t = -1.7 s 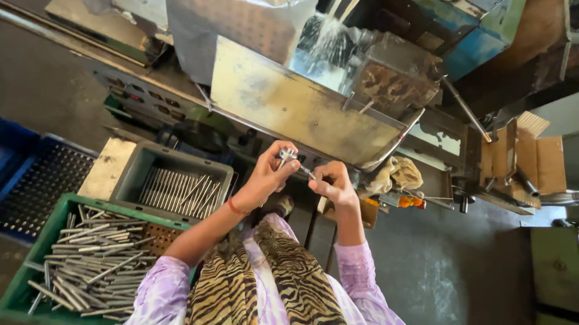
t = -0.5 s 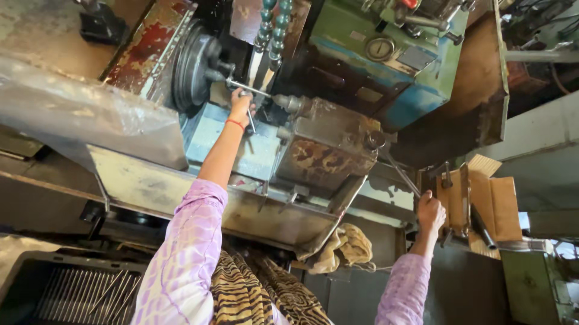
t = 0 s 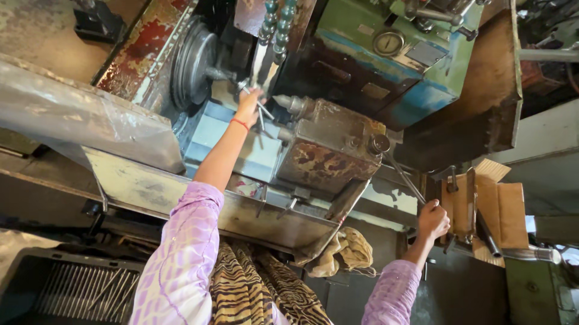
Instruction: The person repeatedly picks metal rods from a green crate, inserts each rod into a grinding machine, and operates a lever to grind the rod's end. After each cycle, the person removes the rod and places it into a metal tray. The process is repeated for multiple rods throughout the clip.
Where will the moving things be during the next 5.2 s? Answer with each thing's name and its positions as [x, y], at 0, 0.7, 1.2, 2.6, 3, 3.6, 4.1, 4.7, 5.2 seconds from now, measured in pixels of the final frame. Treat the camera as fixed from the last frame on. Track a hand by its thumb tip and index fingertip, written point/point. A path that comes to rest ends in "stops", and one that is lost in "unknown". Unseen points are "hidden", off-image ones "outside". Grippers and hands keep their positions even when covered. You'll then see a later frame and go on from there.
ring-shaped steel clamp with screw: [248, 92] [234, 80] [230, 78] hidden hidden hidden hidden hidden hidden
ring-shaped steel clamp with screw: [243, 86] [226, 83] [219, 86] [96, 268] outside outside outside outside outside
steel rod: [258, 103] [245, 95] [239, 91] [119, 249] outside outside [91, 313] outside outside
steel rod: [259, 112] [253, 92] [248, 89] [231, 107] [231, 107] hidden hidden hidden hidden
left hand: [265, 79]/[259, 78] [253, 77]/[238, 73] [246, 73]/[229, 69] [112, 264]/[98, 270] outside outside outside outside outside
right hand: [438, 194]/[433, 205] [439, 192]/[435, 203] [434, 195]/[429, 204] [198, 278]/[198, 275] outside outside outside outside outside

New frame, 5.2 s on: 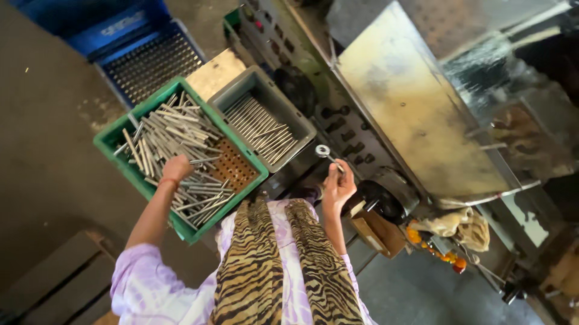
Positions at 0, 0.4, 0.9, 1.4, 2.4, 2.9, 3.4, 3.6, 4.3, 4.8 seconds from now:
ring-shaped steel clamp with screw: [324, 153] [324, 158] [330, 174] [332, 168] [332, 156] [337, 174] [355, 181] [356, 185] [352, 173] [319, 126]
steel rod: [199, 162] [232, 171] [230, 179] [263, 151] [326, 159] [329, 179] [345, 183] [344, 189] [344, 177] [294, 125]
left hand: [197, 160]/[192, 159] [233, 153]/[232, 142] [235, 176]/[244, 170] [269, 152]/[268, 149] [339, 163]/[339, 158] [346, 186]/[345, 172] [358, 194]/[362, 185] [360, 197]/[362, 185] [358, 182]/[358, 173] [320, 131]/[320, 120]
right hand: [332, 166]/[336, 161] [331, 171]/[335, 166] [335, 186]/[339, 182] [339, 182]/[343, 177] [354, 178]/[346, 182] [353, 197]/[356, 190] [356, 219]/[354, 221] [363, 225]/[360, 224] [369, 199]/[361, 204] [408, 186]/[414, 195]

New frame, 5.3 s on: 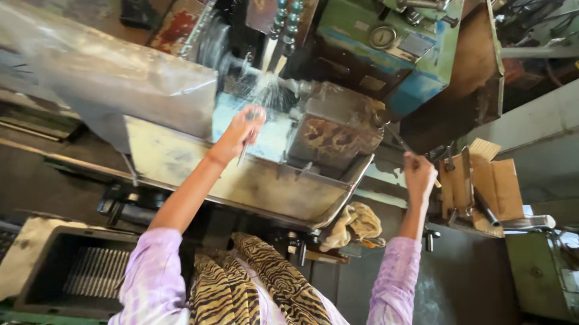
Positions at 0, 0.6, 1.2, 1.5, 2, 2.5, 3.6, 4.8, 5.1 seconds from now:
long steel tailstock lever: [412, 155] [411, 150] [408, 148] [407, 146] [408, 148] [407, 144] [415, 156] stops
ring-shaped steel clamp with screw: hidden hidden [249, 54] [249, 54] [260, 53] [272, 43] [248, 35] [31, 314] outside
ring-shaped steel clamp with screw: [252, 115] [268, 73] [263, 73] [263, 72] [267, 70] [277, 49] hidden hidden hidden
steel rod: hidden hidden [271, 68] [271, 68] [269, 74] [279, 70] [262, 63] [90, 273] [74, 294]
steel rod: [245, 143] [271, 99] [268, 99] [268, 97] [272, 94] [285, 74] [267, 74] [267, 74] hidden
left hand: [264, 118]/[263, 113] [279, 60]/[272, 60] [273, 65]/[265, 60] [272, 62]/[267, 58] [276, 59]/[269, 56] [287, 51]/[279, 45] [264, 34]/[255, 35] [77, 269]/[74, 294] [52, 296]/[52, 323]
right hand: [406, 151]/[411, 156] [431, 144]/[430, 158] [434, 146]/[431, 162] [435, 145]/[431, 161] [433, 146]/[431, 162] [436, 143]/[432, 158] [405, 207]/[408, 219] [95, 268]/[95, 284] [73, 297]/[79, 306]

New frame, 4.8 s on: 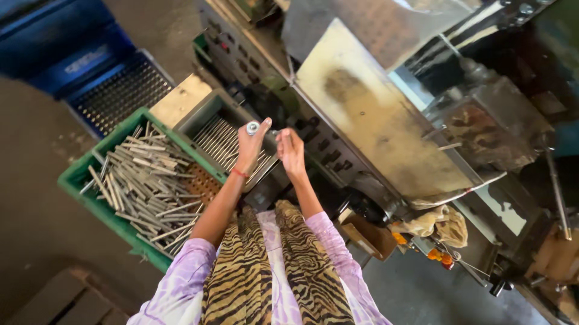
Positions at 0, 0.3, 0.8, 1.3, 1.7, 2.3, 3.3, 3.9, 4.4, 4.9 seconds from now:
ring-shaped steel clamp with screw: [254, 128] [228, 139] [214, 147] [256, 119] [288, 158] [284, 174] [248, 169] [255, 178] [261, 198] [265, 201]
steel rod: [252, 132] [237, 141] [233, 145] [259, 154] [233, 153] [233, 153] [233, 153] [233, 153] hidden hidden
steel rod: hidden hidden hidden hidden hidden hidden [243, 187] [251, 177] [260, 192] [256, 209]
left hand: [269, 120]/[259, 136] [249, 128]/[240, 146] [236, 129]/[231, 146] [251, 152]/[249, 146] [170, 183]/[172, 177] [169, 195]/[169, 192] [254, 170]/[256, 155] [271, 179]/[267, 173] [285, 194]/[277, 187] [285, 195]/[282, 191]
right hand: [286, 125]/[278, 136] [266, 135]/[261, 145] [249, 138]/[243, 139] [288, 125]/[289, 124] [312, 163]/[313, 162] [304, 178]/[305, 175] [273, 174]/[274, 167] [296, 180]/[285, 186] [290, 204]/[294, 196] [288, 222]/[296, 228]

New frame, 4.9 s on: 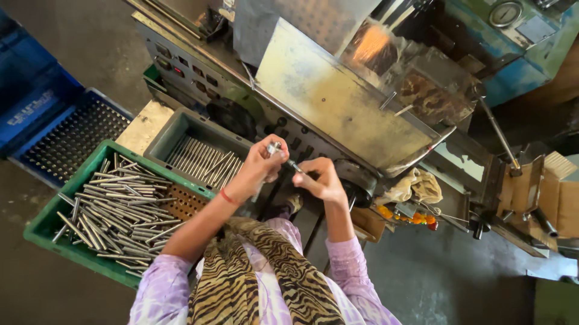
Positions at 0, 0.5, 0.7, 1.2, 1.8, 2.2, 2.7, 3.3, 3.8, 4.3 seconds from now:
ring-shaped steel clamp with screw: [276, 150] [274, 152] [277, 158] [221, 159] [318, 92] [399, 47] [403, 13] [400, 14] [397, 13] [399, 9]
steel rod: [263, 175] [268, 161] [270, 167] [221, 182] [290, 132] [352, 93] [377, 52] [373, 52] [373, 51] [374, 46]
left hand: [287, 155]/[283, 153] [289, 153]/[283, 153] [289, 159]/[284, 159] [219, 147]/[220, 158] [318, 88]/[312, 94] [402, 54]/[399, 54] [417, 7]/[404, 7] [409, 10]/[406, 7] [408, 7]/[399, 3] [409, 4]/outside
right hand: [295, 180]/[303, 186] [301, 167]/[311, 178] [302, 179]/[308, 187] [313, 184]/[315, 185] [409, 167]/[425, 167] [421, 160]/[424, 165] [547, 124]/[541, 135] [535, 117]/[524, 134] stops

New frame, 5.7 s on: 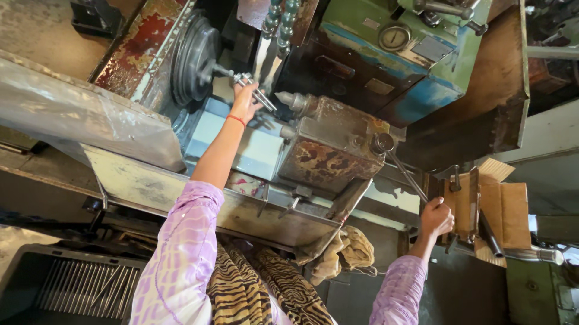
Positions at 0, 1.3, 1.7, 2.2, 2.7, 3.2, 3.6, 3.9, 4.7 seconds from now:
long steel tailstock lever: [409, 178] [413, 192] stops
ring-shaped steel clamp with screw: [246, 79] hidden [197, 109] hidden hidden hidden hidden hidden hidden
ring-shaped steel clamp with screw: [239, 80] [219, 57] [156, 184] outside outside outside outside outside outside
steel rod: [256, 96] [240, 86] [158, 208] outside outside outside outside outside outside
small metal splash plate with two hooks: [279, 201] [279, 201] [279, 201] [269, 204] [173, 214] [164, 223] [112, 273] stops
left hand: [261, 77]/[249, 69] [239, 63]/[233, 64] [172, 192]/[168, 201] outside outside outside outside outside outside
right hand: [444, 191]/[438, 204] [370, 280]/[360, 280] [342, 288]/[339, 296] [254, 218]/[268, 221] [166, 236]/[174, 237] [157, 228]/[183, 228] outside outside outside

